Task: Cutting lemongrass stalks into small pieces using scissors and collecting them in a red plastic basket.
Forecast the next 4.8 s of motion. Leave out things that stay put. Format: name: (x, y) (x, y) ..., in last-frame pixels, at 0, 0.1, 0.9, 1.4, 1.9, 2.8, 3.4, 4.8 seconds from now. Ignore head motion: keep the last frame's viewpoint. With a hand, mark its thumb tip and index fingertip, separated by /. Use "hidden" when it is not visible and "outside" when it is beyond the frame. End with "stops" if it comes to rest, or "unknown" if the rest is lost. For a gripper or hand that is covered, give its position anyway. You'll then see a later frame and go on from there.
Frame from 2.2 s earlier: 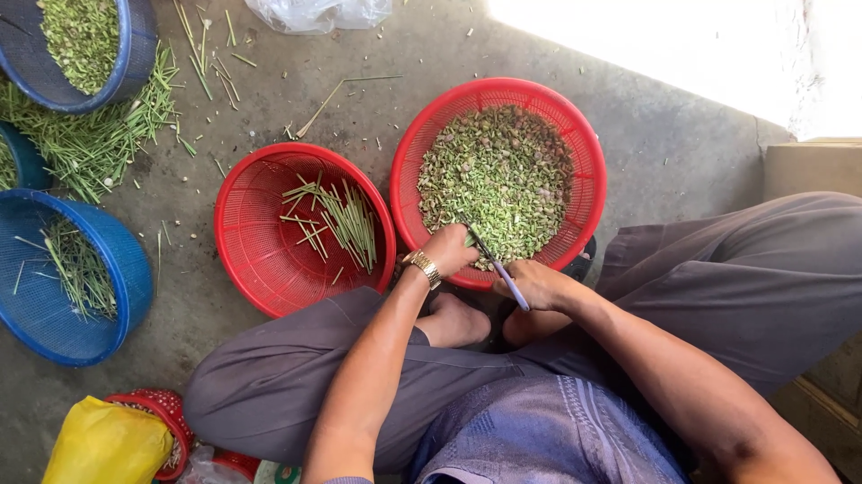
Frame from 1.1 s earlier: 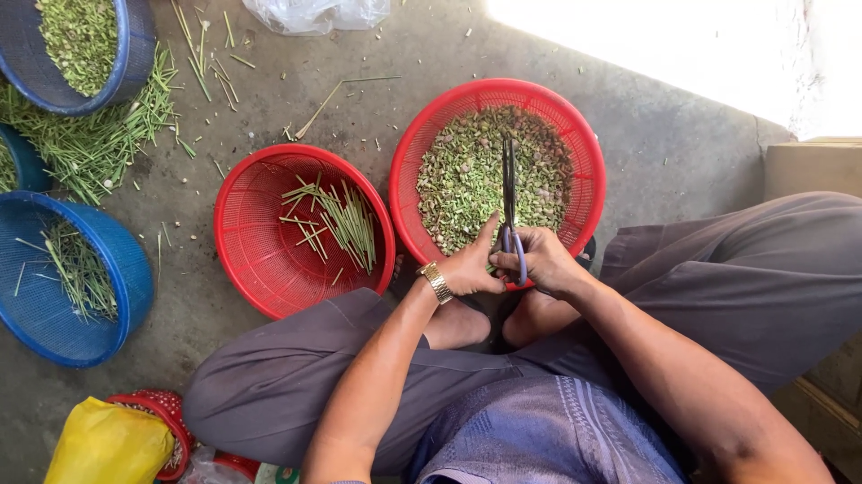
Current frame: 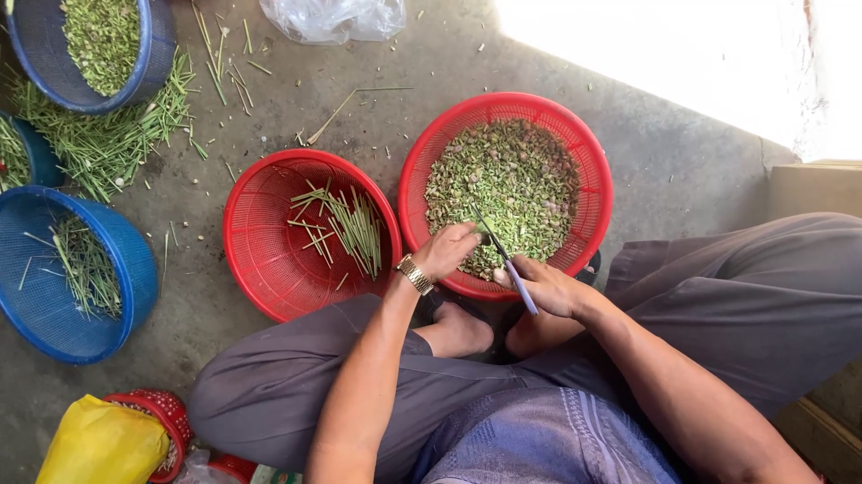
purple-handled scissors: (504, 255) (504, 259) (500, 263) (501, 266) (501, 268) (526, 219) (536, 211) (498, 258)
bunch of lemongrass stalks: (482, 229) (481, 232) (474, 222) (474, 236) (480, 238) (502, 251) (492, 229) (470, 218)
left hand: (477, 234)/(479, 234) (478, 236)/(480, 238) (473, 226)/(471, 235) (474, 244)/(472, 258) (481, 242)/(476, 252) (500, 268)/(500, 231) (488, 231)/(487, 225) (469, 216)/(467, 212)
right hand: (490, 277)/(510, 286) (491, 285)/(511, 292) (489, 276)/(504, 290) (502, 291)/(521, 308) (492, 287)/(513, 292) (501, 258)/(509, 251) (509, 235)/(515, 246) (492, 267)/(504, 286)

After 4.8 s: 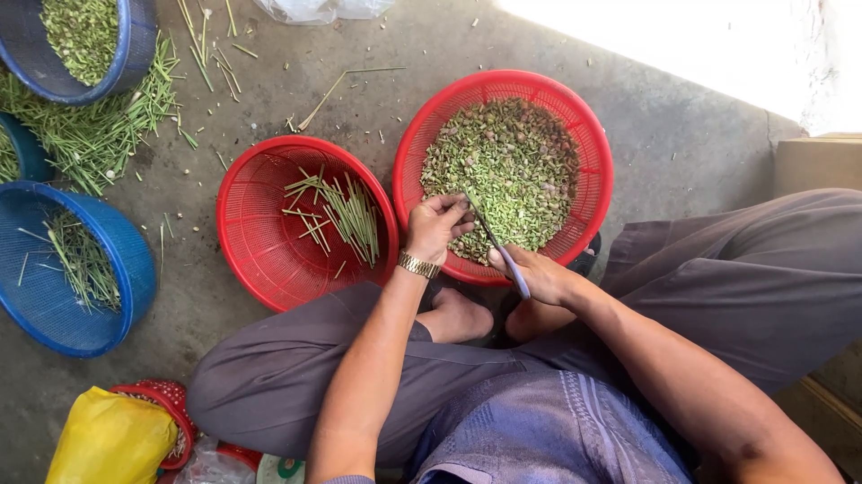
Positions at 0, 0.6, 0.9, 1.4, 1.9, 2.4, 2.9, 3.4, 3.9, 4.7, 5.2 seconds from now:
left hand: (465, 202)/(463, 199) (468, 214)/(467, 211) (463, 206)/(461, 202) (477, 215)/(476, 210) (466, 212)/(464, 209) (476, 214)/(474, 209) (466, 211)/(465, 207) (476, 215)/(476, 210) (467, 212)/(466, 206) (471, 211)/(468, 206) (477, 215)/(477, 208)
right hand: (489, 255)/(502, 273) (492, 271)/(511, 288) (493, 256)/(506, 278) (492, 254)/(504, 277) (496, 266)/(516, 284) (491, 254)/(509, 279) stops

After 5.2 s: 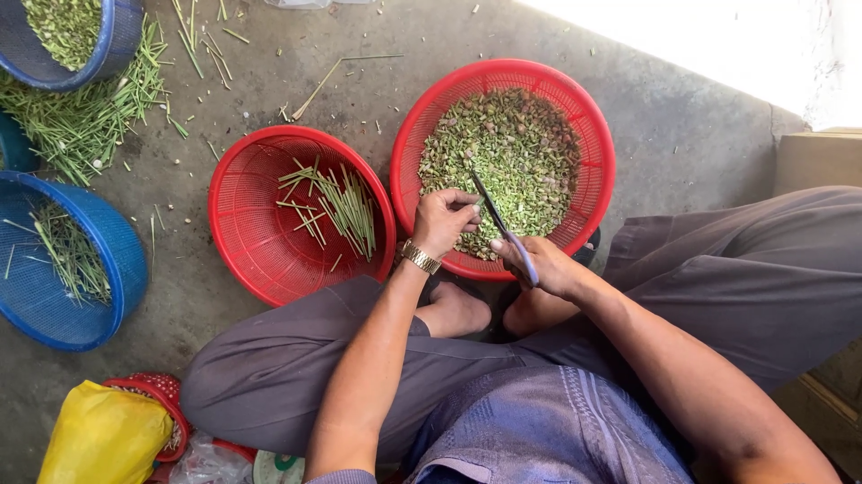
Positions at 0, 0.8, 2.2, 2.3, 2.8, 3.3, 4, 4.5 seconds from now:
purple-handled scissors: (501, 226) (504, 224) (512, 224) (508, 223) (507, 228) (502, 232) (516, 218) (516, 213)
bunch of lemongrass stalks: (477, 203) (471, 200) (481, 185) (477, 189) (473, 191) (474, 191) hidden hidden
bunch of lemongrass stalks: (349, 210) (349, 210) (349, 210) (349, 210) (349, 210) (349, 210) (349, 210) (362, 192)
left hand: (477, 209)/(476, 201) (468, 203)/(468, 195) (479, 191)/(482, 186) (478, 195)/(479, 191) (472, 196)/(474, 195) (473, 195)/(476, 194) (325, 209)/(323, 208) (381, 208)/(369, 206)

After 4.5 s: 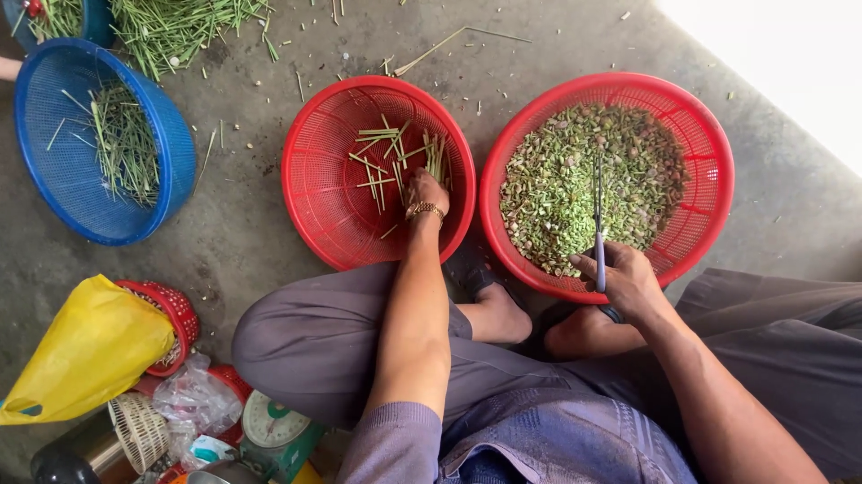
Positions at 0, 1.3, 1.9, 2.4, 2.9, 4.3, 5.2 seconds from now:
purple-handled scissors: (598, 222) (654, 193) (650, 196) (598, 231) (583, 244) (571, 253) (573, 258)
bunch of lemongrass stalks: (428, 164) (579, 246) (574, 235) (550, 189) (546, 215) (541, 229) (545, 235)
left hand: (440, 185)/(428, 180) (566, 251)/(557, 261) (565, 247)/(572, 243) (542, 198)/(547, 185) (539, 221)/(538, 227) (543, 218)/(546, 223) (546, 225)/(543, 238)
right hand: (565, 262)/(579, 275) (601, 238)/(618, 222) (593, 239)/(609, 226) (605, 245)/(591, 269) (569, 276)/(597, 300) (563, 271)/(571, 290) (552, 277)/(566, 296)

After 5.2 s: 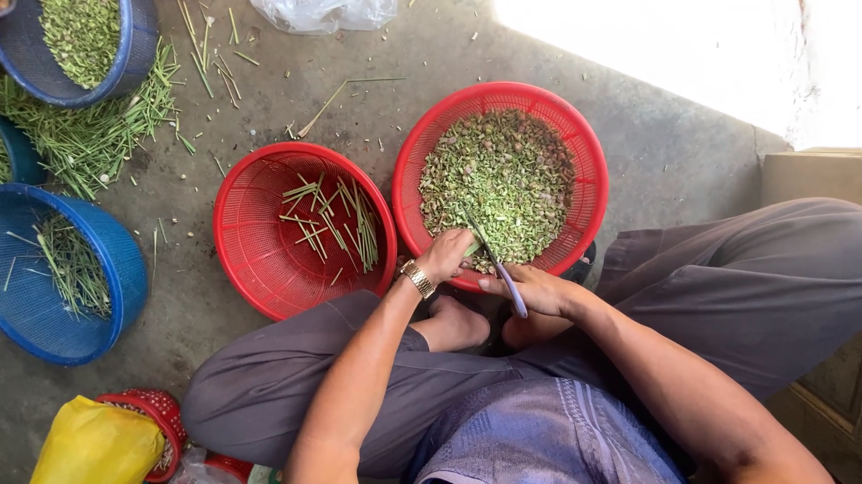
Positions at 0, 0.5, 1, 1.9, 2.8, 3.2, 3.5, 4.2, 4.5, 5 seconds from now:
purple-handled scissors: (496, 262) (502, 239) (493, 264) (511, 228) (500, 222) (508, 221) (517, 214) (536, 206) (536, 206) (523, 210)
bunch of lemongrass stalks: (471, 246) (466, 240) (467, 239) (478, 245) (494, 267) (491, 266) (488, 261) (485, 255) (487, 256) (486, 265)
left hand: (472, 236)/(472, 248) (469, 224)/(470, 237) (480, 250)/(472, 249) (476, 267)/(482, 221) (509, 293)/(494, 224) (506, 296)/(509, 246) (502, 288)/(502, 246) (449, 257)/(469, 249) (462, 257)/(473, 256) (471, 255)/(477, 255)
right hand: (479, 286)/(503, 298) (486, 270)/(509, 286) (483, 281)/(505, 292) (494, 262)/(499, 266) (495, 272)/(501, 268) (492, 267)/(498, 262) (499, 259)/(505, 254) (512, 247)/(517, 242) (512, 249)/(516, 244) (506, 257)/(511, 251)

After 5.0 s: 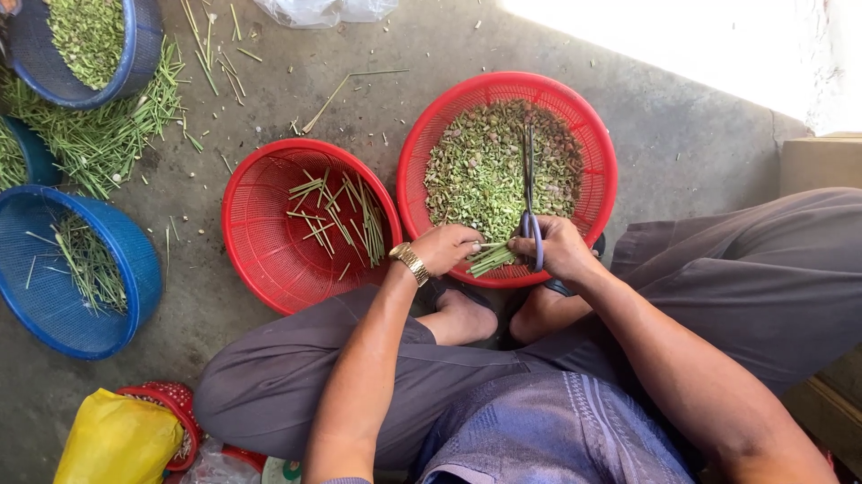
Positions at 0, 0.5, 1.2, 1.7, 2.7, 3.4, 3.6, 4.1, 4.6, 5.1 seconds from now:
purple-handled scissors: (529, 202) (528, 201) (525, 202) (526, 200) (525, 201) (540, 187) (550, 174) (535, 171) (556, 164) (603, 151)
bunch of lemongrass stalks: (493, 258) (493, 261) (493, 261) (494, 262) (503, 249) (505, 231) (507, 215) (502, 219) (516, 212) (549, 190)
left hand: (478, 248)/(484, 247) (480, 231)/(490, 229) (497, 238)/(508, 231) (494, 249)/(505, 246) (508, 262)/(507, 217) (503, 238)/(494, 243) (503, 217)/(498, 225) (501, 220)/(497, 228) (521, 222)/(503, 223) (538, 204)/(538, 207)
right hand: (513, 249)/(518, 243) (513, 250)/(516, 244) (510, 249)/(516, 246) (509, 247)/(515, 244) (507, 242)/(511, 239) (515, 226)/(519, 223) (518, 205)/(520, 205) (513, 217)/(517, 203) (521, 205)/(532, 198) (556, 208)/(562, 182)

